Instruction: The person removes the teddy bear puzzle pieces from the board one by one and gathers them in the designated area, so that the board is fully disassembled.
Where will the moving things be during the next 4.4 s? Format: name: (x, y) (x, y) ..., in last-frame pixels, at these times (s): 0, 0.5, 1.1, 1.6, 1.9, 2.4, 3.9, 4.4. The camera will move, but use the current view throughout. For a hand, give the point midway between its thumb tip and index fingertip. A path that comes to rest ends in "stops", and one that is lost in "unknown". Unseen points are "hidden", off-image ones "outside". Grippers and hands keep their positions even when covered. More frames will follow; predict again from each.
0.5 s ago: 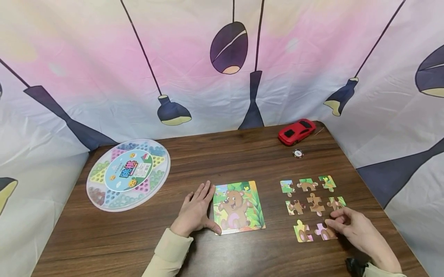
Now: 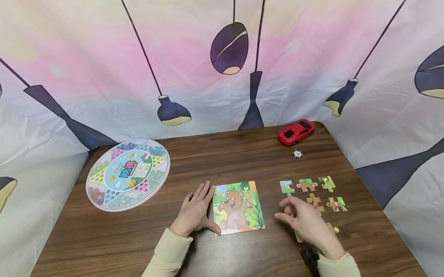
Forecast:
green corner puzzle piece: (255, 219) (255, 219) (254, 217) (253, 217) (252, 217) (252, 219) (334, 213) hidden
right hand: (273, 212) (244, 216) (243, 217) (244, 218) (244, 218) (247, 217) (328, 206) unknown

